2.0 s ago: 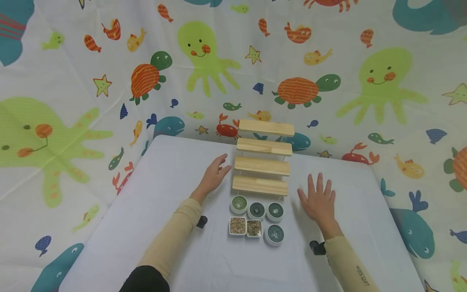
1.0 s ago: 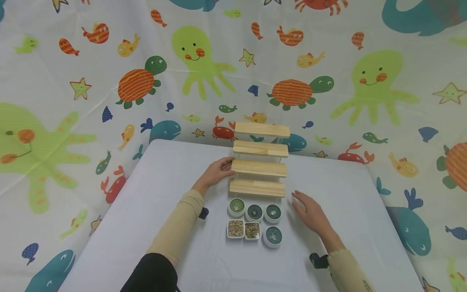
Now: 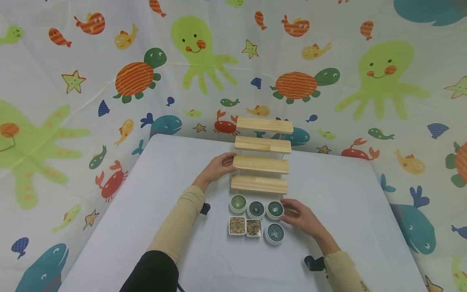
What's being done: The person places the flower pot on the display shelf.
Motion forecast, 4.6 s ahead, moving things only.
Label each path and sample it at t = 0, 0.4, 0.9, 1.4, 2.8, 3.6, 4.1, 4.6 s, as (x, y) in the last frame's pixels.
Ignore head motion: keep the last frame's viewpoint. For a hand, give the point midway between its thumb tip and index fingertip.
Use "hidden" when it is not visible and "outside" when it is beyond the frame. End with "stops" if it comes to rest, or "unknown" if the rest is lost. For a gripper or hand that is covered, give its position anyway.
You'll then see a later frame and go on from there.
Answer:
round white pot with green succulent: (275, 210) (275, 210) (275, 209) (276, 206) (274, 175) (275, 156) (275, 149) (273, 145)
right hand: (276, 210) (273, 211) (272, 211) (274, 208) (272, 175) (274, 156) (272, 149) (271, 145)

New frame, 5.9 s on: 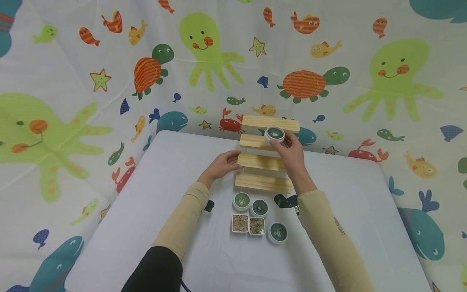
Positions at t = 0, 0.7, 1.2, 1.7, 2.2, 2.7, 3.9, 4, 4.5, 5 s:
round white pot with green succulent: (274, 135) (272, 128) (271, 126) (269, 125) (267, 123) (265, 121) (261, 118) stops
right hand: (273, 135) (270, 129) (268, 126) (266, 124) (264, 122) (262, 120) (258, 118) (258, 118) (258, 118) (261, 121)

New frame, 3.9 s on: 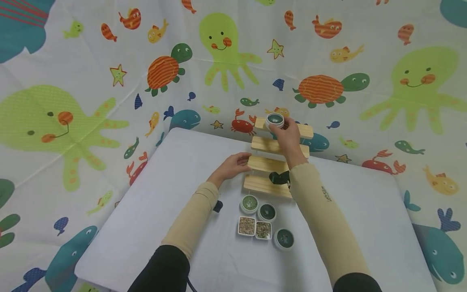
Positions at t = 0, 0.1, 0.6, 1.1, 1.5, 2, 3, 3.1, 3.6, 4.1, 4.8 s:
right hand: (272, 120) (272, 120) (273, 120) (276, 123) (280, 129) (283, 145) (294, 185) (295, 188) (295, 206) (293, 217) (288, 227)

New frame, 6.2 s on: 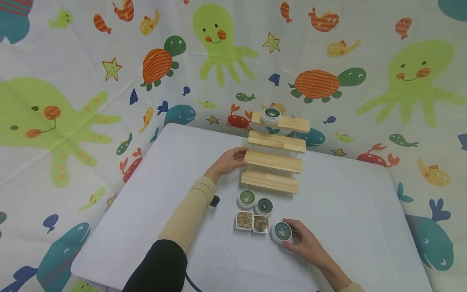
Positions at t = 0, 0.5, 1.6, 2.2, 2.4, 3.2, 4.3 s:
round white pot with blue-green succulent: (282, 232) (283, 229) (291, 200) (296, 186) (296, 182) (303, 170) (305, 158)
right hand: (278, 234) (279, 230) (288, 199) (292, 186) (294, 183) (301, 171) (302, 158)

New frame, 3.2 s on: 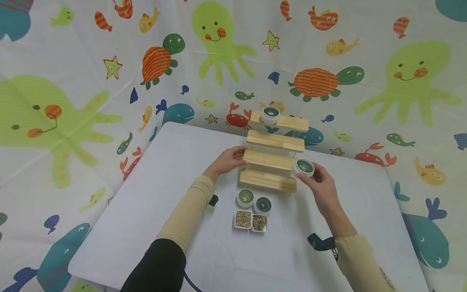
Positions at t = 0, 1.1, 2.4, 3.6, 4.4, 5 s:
round white pot with blue-green succulent: (304, 168) (305, 156) (305, 142) (304, 130) (304, 125) (300, 122)
right hand: (301, 168) (302, 156) (303, 142) (302, 130) (301, 124) (297, 122)

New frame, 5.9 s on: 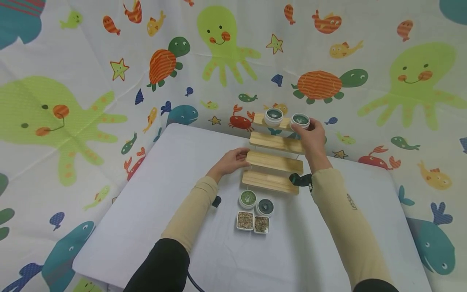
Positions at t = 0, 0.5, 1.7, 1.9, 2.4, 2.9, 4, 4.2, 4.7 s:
right hand: (297, 121) (295, 120) (301, 123) (303, 125) (301, 137) (293, 153) (275, 191) (272, 197) (266, 205)

